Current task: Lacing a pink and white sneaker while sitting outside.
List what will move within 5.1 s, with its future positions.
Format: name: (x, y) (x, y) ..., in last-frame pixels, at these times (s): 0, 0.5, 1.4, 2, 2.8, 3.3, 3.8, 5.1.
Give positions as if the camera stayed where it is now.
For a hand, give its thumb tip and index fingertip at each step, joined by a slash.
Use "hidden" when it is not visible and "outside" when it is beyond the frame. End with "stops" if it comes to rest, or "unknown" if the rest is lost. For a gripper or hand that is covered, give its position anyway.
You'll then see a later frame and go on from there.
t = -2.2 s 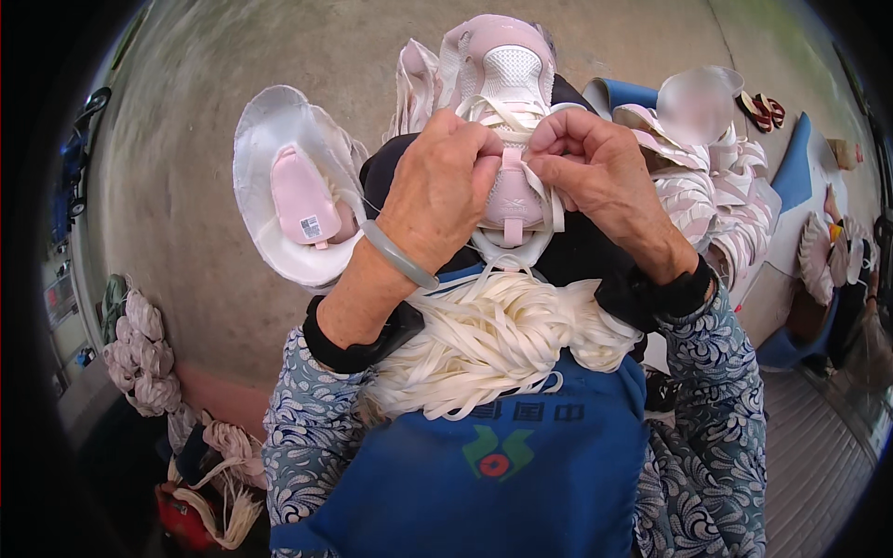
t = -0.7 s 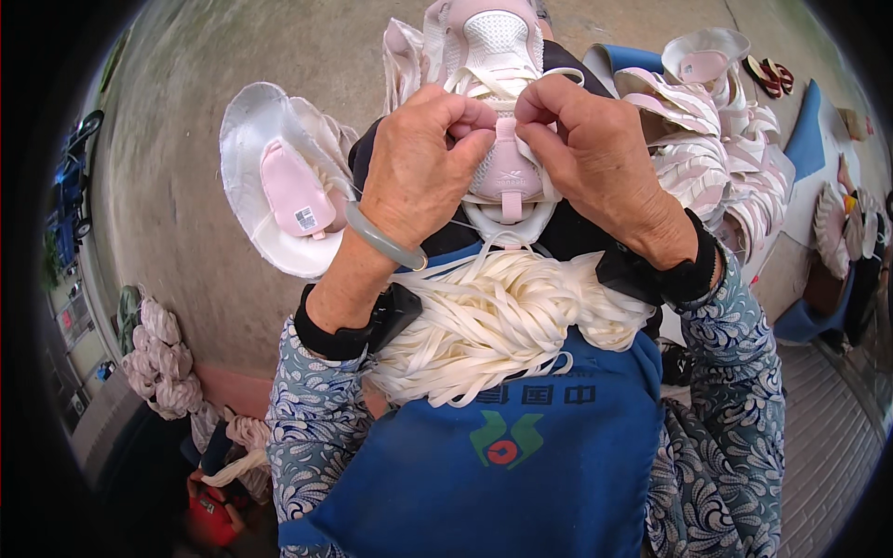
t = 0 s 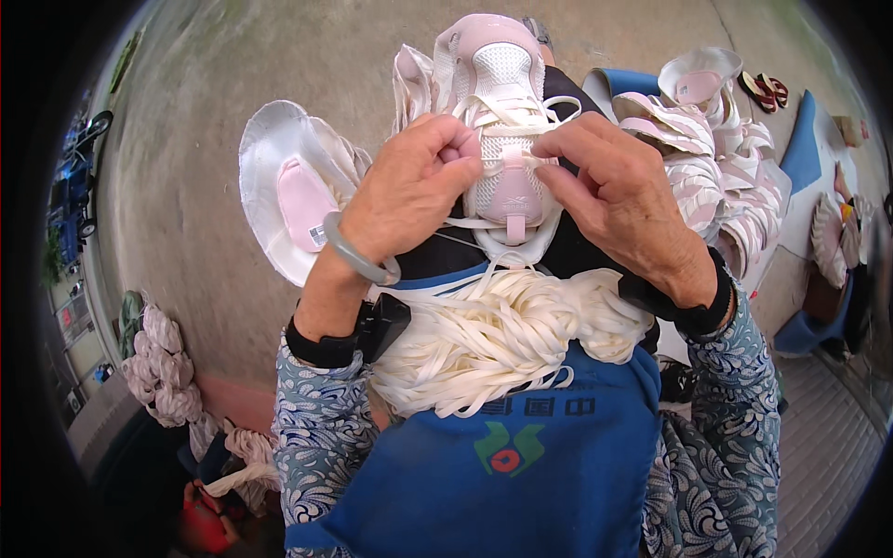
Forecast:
left hand: (473, 159)/(464, 153) (243, 305)/(273, 332) (117, 346)/(118, 327) (479, 181)/(465, 162) (476, 171)/(485, 139) (476, 166)/(479, 154) (482, 176)/(489, 173) (435, 166)/(438, 156)
right hand: (550, 174)/(544, 151) (462, 302)/(475, 290) (698, 162)/(702, 159) (530, 165)/(536, 157) (540, 166)/(540, 150) (545, 169)/(547, 149) (569, 189)/(567, 176) (558, 170)/(559, 158)

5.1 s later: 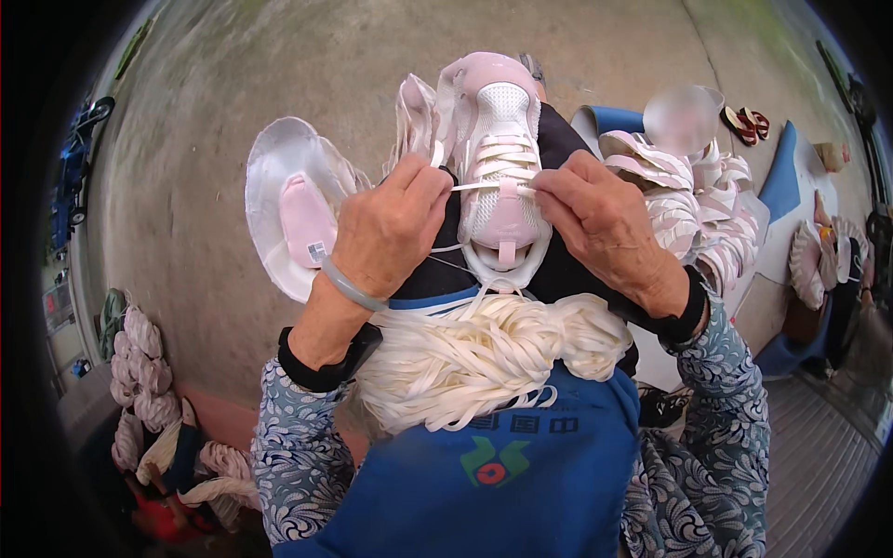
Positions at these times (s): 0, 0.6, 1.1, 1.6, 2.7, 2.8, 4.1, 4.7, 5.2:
white flat shoelace: (505, 162) (495, 163) (514, 142) (516, 157) (503, 165) stops
left hand: (435, 195)/(440, 186) (433, 207)/(432, 192) (524, 207)/(519, 191) (506, 200)/(497, 205) (467, 177)/(460, 163) (465, 182)/(458, 166) (311, 243)/(306, 232) (463, 203)/(464, 183) (421, 197)/(428, 178)
right hand: (546, 204)/(547, 193) (537, 188)/(538, 185) (550, 209)/(542, 208) (548, 206)/(551, 193) (554, 198)/(553, 195) (552, 198)/(553, 198) (562, 204)/(567, 192) (526, 196)/(538, 201) (565, 172)/(576, 176)

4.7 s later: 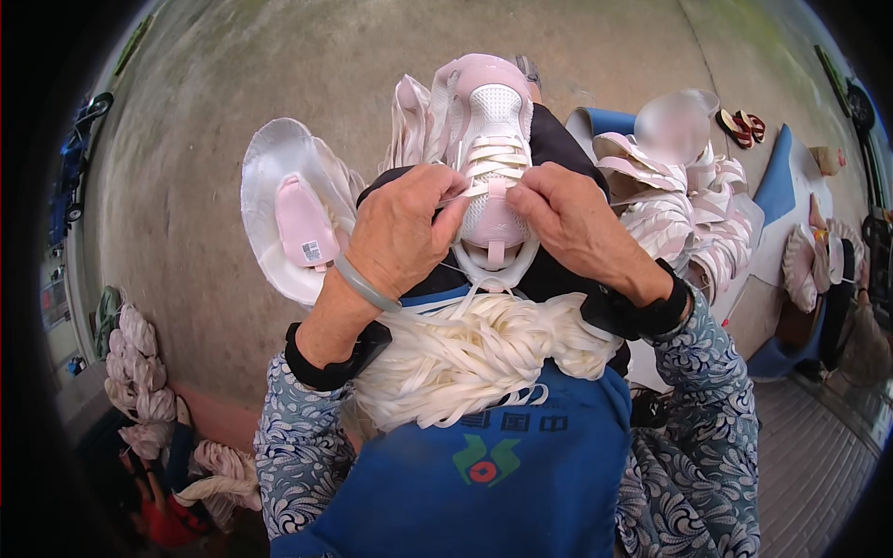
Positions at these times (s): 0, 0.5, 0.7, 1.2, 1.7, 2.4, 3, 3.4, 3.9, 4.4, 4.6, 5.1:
white flat shoelace: (497, 159) (497, 165) (497, 163) (489, 170) (492, 165) (491, 165) (493, 163) (493, 162) (490, 156) (496, 155) (496, 154) (493, 177)
left hand: (456, 203)/(457, 184) (415, 197)/(421, 179) (401, 214)/(411, 193) (413, 223)/(409, 222) (428, 207)/(426, 204) (436, 196)/(434, 192) (441, 191)/(435, 195) (457, 217)/(451, 186) (442, 202)/(451, 175) (462, 189)/(473, 179) (468, 194)/(473, 190) (499, 319)/(502, 318)
right hand: (518, 197)/(531, 202) (558, 174)/(569, 178) (611, 175)/(603, 183) (591, 263)/(601, 240) (565, 270)/(568, 264) (554, 214)/(550, 206) (549, 205)/(546, 194) (534, 199)/(535, 193) (532, 218)/(554, 194) (535, 208)/(540, 193) (528, 215)/(530, 195) (528, 238)/(529, 236)

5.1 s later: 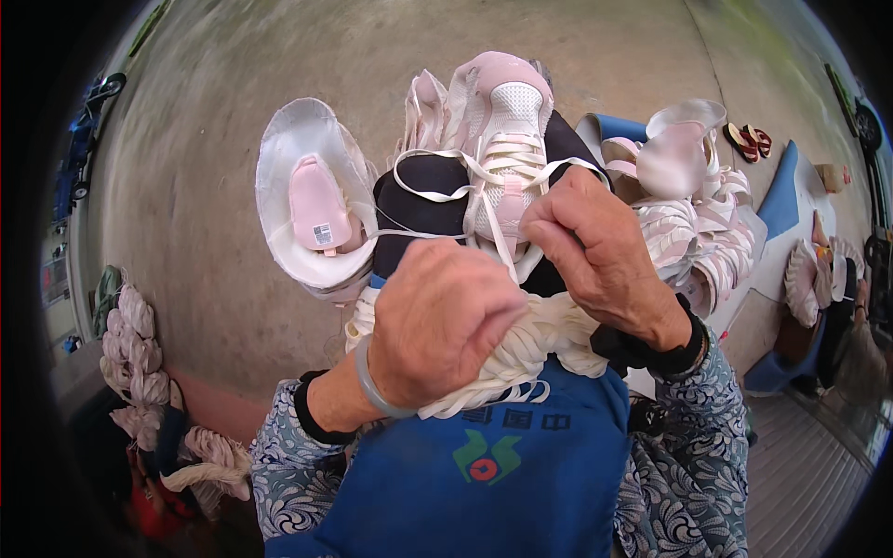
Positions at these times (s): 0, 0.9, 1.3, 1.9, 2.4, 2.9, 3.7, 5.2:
white flat shoelace: (508, 165) (520, 173) (514, 169) (512, 167) (514, 164) (514, 162) (517, 166) (491, 174)
pink and white sneaker upper: (507, 165) (507, 165) (507, 165) (507, 165) (507, 165) (507, 165) (507, 165) (490, 143)
left hand: (507, 303)/(512, 299) (508, 211)/(526, 227) (514, 275)/(519, 283) (470, 196)/(461, 186) (479, 140)/(471, 151) (445, 141)/(439, 155) (504, 204)/(530, 222) (518, 255)/(515, 277)
right hand: (538, 228)/(539, 225) (451, 398)/(453, 390) (552, 250)/(541, 269) (510, 250)/(495, 251) (532, 288)/(516, 292) (487, 306)/(469, 324) (507, 318)/(525, 313) (495, 185)/(499, 167)

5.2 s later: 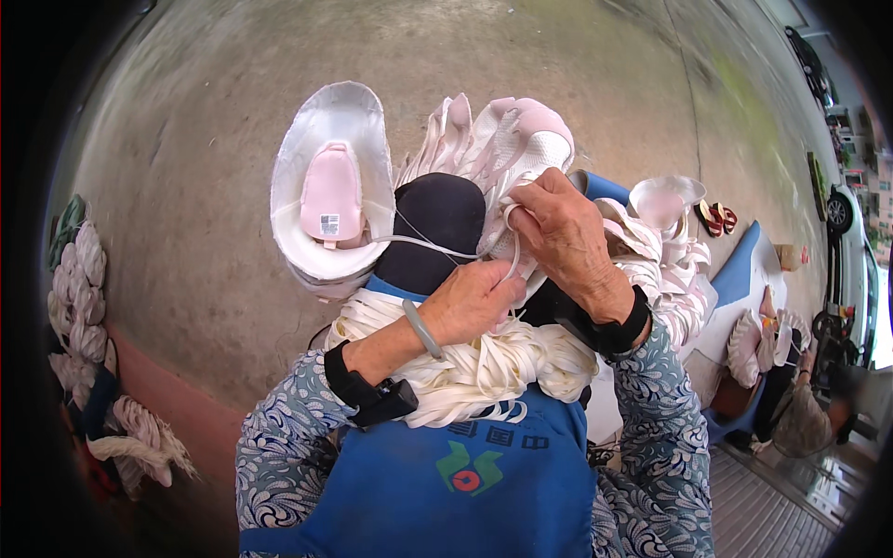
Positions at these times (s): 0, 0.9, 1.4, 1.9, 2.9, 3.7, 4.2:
white flat shoelace: (511, 206) (525, 187) (522, 176) (518, 196) (546, 204) (530, 201) (526, 204)
pink and white sneaker upper: (519, 179) (526, 199) (524, 194) (521, 206) (529, 194) stops
left hand: (519, 283)/(508, 303) (510, 251)/(508, 251) (499, 259)/(493, 230) (485, 300)/(483, 298) (505, 297)/(503, 314) (410, 138)/(440, 138) (446, 176)/(457, 187)
right hand: (513, 217)/(519, 202) (541, 170)/(525, 176) (528, 151)/(527, 151) (529, 175)/(525, 177) (544, 267)/(533, 290) (592, 250)/(589, 233) (575, 264)/(577, 260)

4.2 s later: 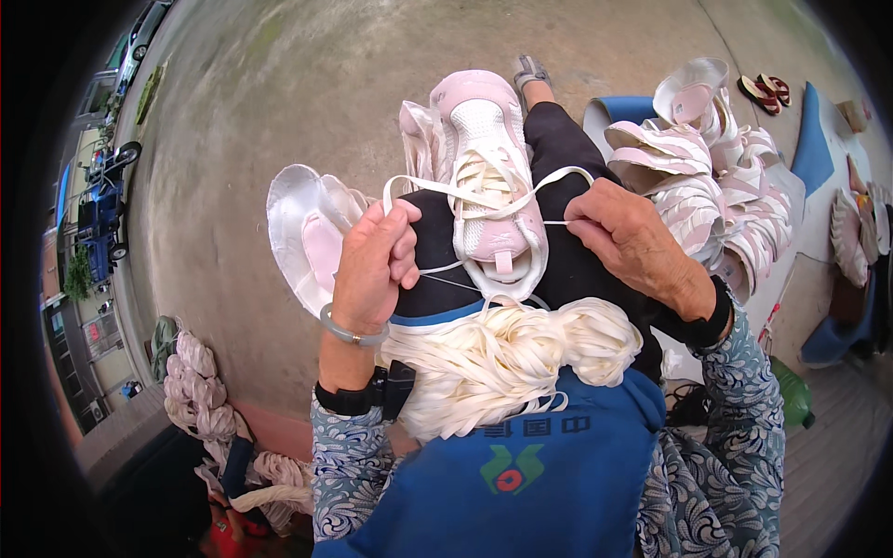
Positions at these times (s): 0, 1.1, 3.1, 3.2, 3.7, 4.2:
left hand: (395, 205)/(414, 208) (419, 207)/(443, 205) (436, 222)/(429, 223) (428, 219)/(425, 220) (430, 243)/(434, 237) (512, 238)/(519, 233)
right hand: (579, 228)/(580, 222) (525, 228)/(513, 211) (606, 229)/(602, 227) (642, 198)/(633, 201) (599, 229)/(592, 223) (565, 235)/(560, 224)

